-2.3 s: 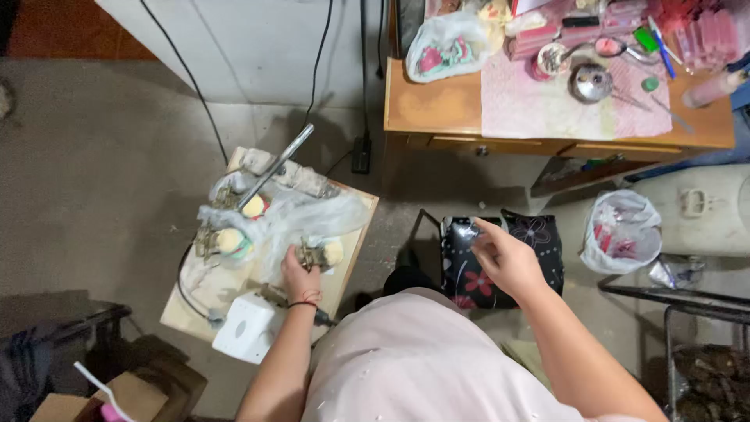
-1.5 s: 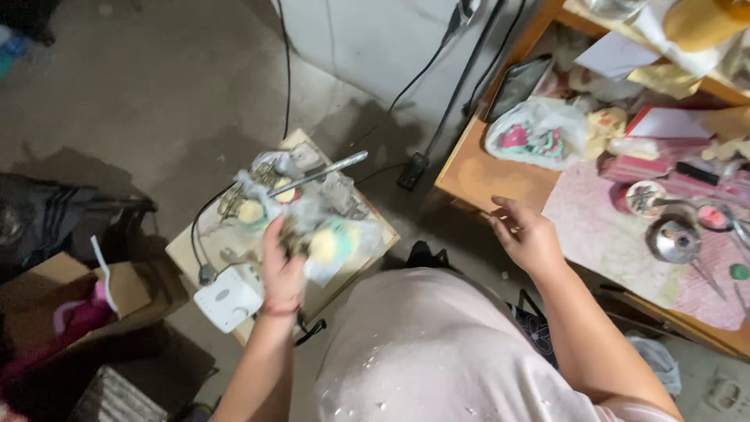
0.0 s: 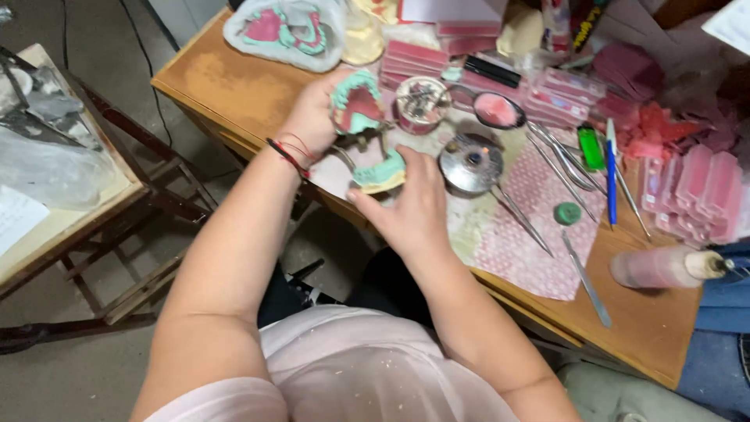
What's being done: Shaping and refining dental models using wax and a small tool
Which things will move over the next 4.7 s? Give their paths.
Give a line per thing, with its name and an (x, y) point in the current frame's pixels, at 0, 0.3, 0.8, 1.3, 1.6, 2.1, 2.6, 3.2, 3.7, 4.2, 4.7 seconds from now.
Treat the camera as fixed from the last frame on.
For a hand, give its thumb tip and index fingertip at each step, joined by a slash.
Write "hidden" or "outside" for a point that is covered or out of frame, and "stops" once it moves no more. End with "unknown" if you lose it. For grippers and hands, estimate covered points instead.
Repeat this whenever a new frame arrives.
metal articulator with green dental casts: (364, 136) (366, 131) (363, 123) (364, 124) (363, 124) (361, 125) (315, 134) (311, 130) (316, 124) (309, 121) (308, 127)
pink wax denture plate: (359, 107) (358, 104) (364, 106) (346, 93) (347, 93) (347, 97) (401, 128) hidden hidden (380, 142) (380, 142)
left hand: (378, 110)/(379, 82) (378, 108)/(379, 73) (352, 123)/(352, 88) (342, 121)/(346, 84) (347, 119)/(347, 84) (347, 125)/(346, 83) (306, 76)/(312, 67) (294, 84)/(287, 57) (295, 78)/(289, 49) (285, 80)/(279, 52) (280, 84)/(274, 51)
right hand: (352, 193)/(398, 146) (357, 190)/(411, 134) (303, 132)/(366, 50) (304, 118)/(357, 61) (307, 119)/(358, 63) (306, 120)/(364, 64) (364, 148)/(430, 90) (320, 109)/(323, 104) (307, 102)/(316, 122) (298, 100)/(306, 120) (306, 106)/(301, 123)

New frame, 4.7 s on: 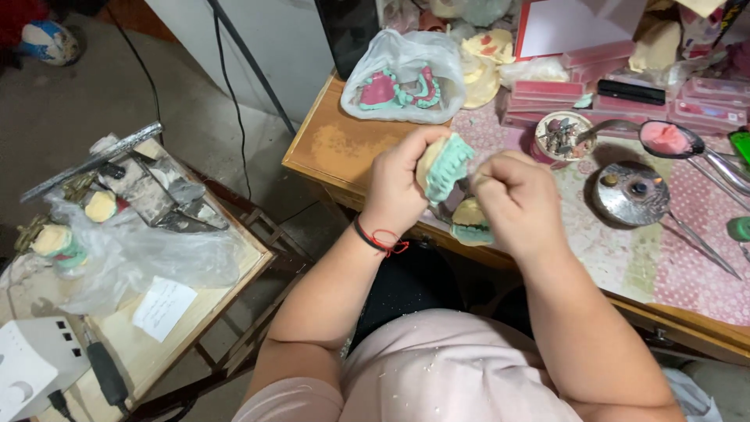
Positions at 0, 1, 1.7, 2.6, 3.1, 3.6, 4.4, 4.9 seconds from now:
metal articulator with green dental casts: (452, 188) (384, 142) (369, 144) (369, 144) (369, 144) hidden hidden hidden
pink wax denture plate: (553, 198) (553, 198) (533, 205) (736, 297) outside outside outside outside
left hand: (455, 163)/(455, 134) (408, 140)/(381, 94) (549, 207)/(537, 199) (737, 279)/outside outside outside outside outside
right hand: (482, 178)/(475, 195) outside outside outside outside outside outside outside

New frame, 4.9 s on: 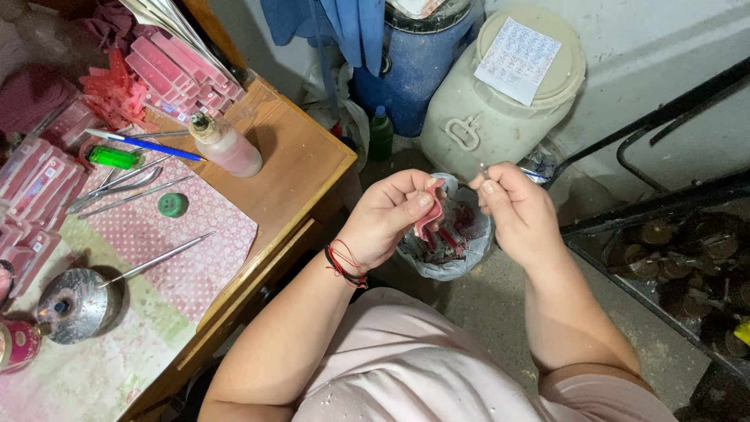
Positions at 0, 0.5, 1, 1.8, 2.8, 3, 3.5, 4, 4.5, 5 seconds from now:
pink wax denture plate: (430, 211) (432, 219) (430, 221) (423, 206) (436, 220) (428, 222) (445, 211) (442, 206) (437, 199) (427, 196)
flat metal wax knife: (487, 177) (454, 206) (458, 211) hidden (475, 218) (472, 214) (465, 201) (460, 201) (452, 201) (492, 189)
left hand: (432, 196)/(440, 195) (431, 212)/(436, 206) (429, 213)/(433, 209) (431, 201)/(429, 193) (445, 230)/(454, 198) (444, 248)/(434, 215) (444, 218)/(428, 218) (439, 215)/(421, 219) (434, 207)/(415, 218) (426, 187)/(416, 207)
right hand: (489, 182)/(474, 189) (419, 231)/(452, 222) (426, 237)/(454, 223) (464, 182)/(465, 211) (443, 229)/(440, 224) (451, 228)/(447, 229) (453, 233)/(469, 217) (442, 222)/(482, 213) (434, 212)/(475, 215) (458, 195)/(506, 202)

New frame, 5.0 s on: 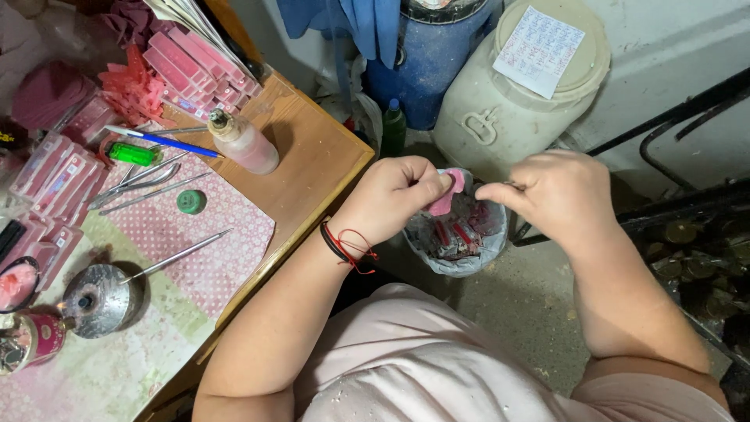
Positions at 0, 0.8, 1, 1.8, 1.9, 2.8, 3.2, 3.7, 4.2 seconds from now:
pink wax denture plate: (446, 192) (449, 197) (442, 198) (431, 201) (426, 197) (431, 202) stops
flat metal wax knife: (512, 185) (508, 192) (493, 203) (474, 213) hidden hidden hidden (452, 222) hidden
left hand: (447, 184)/(435, 203) (460, 229)/(453, 179) (447, 194)/(453, 180) (444, 194)/(439, 198) (439, 188)/(434, 189) (440, 195)/(435, 201) (442, 200)/(437, 202) (438, 202)/(432, 202) (435, 202)/(429, 203)
right hand: (478, 191)/(528, 199) (470, 201)/(476, 190) (459, 215)/(461, 215) (447, 222)/(446, 216) (467, 205)/(440, 196) (463, 215)/(458, 213) (451, 216)/(449, 219) (461, 215)/(460, 221) (453, 213)/(455, 216)

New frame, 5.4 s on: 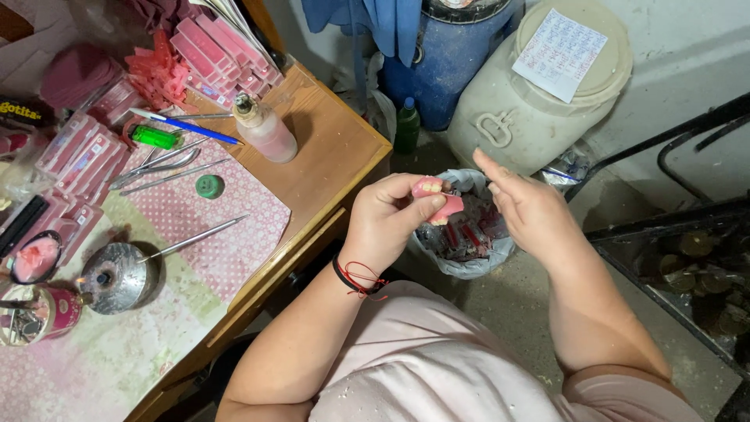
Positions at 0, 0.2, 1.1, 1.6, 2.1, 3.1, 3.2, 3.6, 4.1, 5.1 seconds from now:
pink wax denture plate: (437, 199) (435, 199) (441, 216) (438, 216) (437, 209) (437, 215) (435, 216) (429, 199) (433, 212) (436, 216)
flat metal wax knife: hidden hidden (461, 200) (454, 199) hidden hidden hidden (477, 195) (459, 206) (458, 211)
left hand: (447, 202)/(446, 190) (441, 200)/(444, 190) (443, 211)/(448, 216) (434, 213)/(436, 222) (430, 206)/(430, 213) (446, 218)/(452, 199) (446, 220)/(451, 208) (445, 214)/(435, 211) (439, 234)/(428, 227) (441, 233)/(430, 226)
right hand: (498, 181)/(474, 150) (495, 180)/(483, 170) (464, 195)/(458, 209) (452, 202)/(460, 227) (486, 188)/(486, 218) (449, 230)/(446, 232) (448, 229)/(445, 227) (460, 215)/(464, 192) (445, 234)/(486, 210) (445, 234)/(472, 222)

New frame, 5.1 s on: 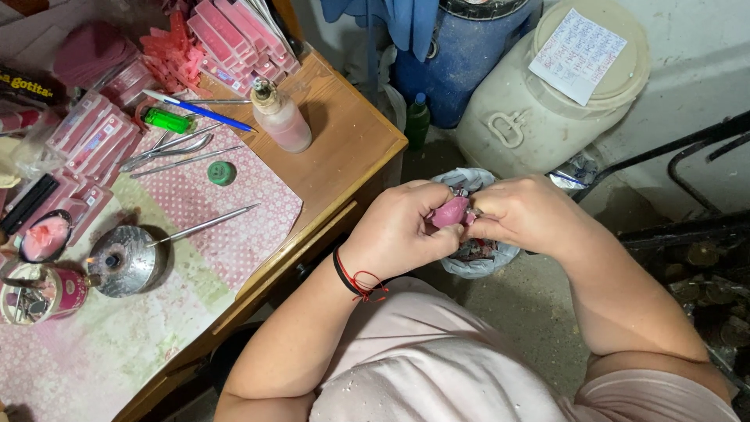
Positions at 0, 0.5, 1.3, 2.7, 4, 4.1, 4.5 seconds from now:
pink wax denture plate: (452, 212) (452, 208) (470, 181) (486, 185) (479, 194) (482, 203) (474, 228)
flat metal wax knife: (473, 209) hidden hidden (516, 192) (547, 185) (557, 193) (527, 210)
left hand: (459, 229)/(448, 222) (461, 225)/(448, 217) (482, 187)/(479, 187) (498, 194)/(496, 192) (483, 215)/(475, 204) (486, 223)/(479, 214) (477, 247)/(461, 239)
right hand: (459, 231)/(487, 220) (458, 223)/(490, 225) (477, 204)/(507, 204) (493, 214)/(530, 206) (538, 190)/(528, 163) (526, 193)/(526, 161) (505, 218)/(502, 209)

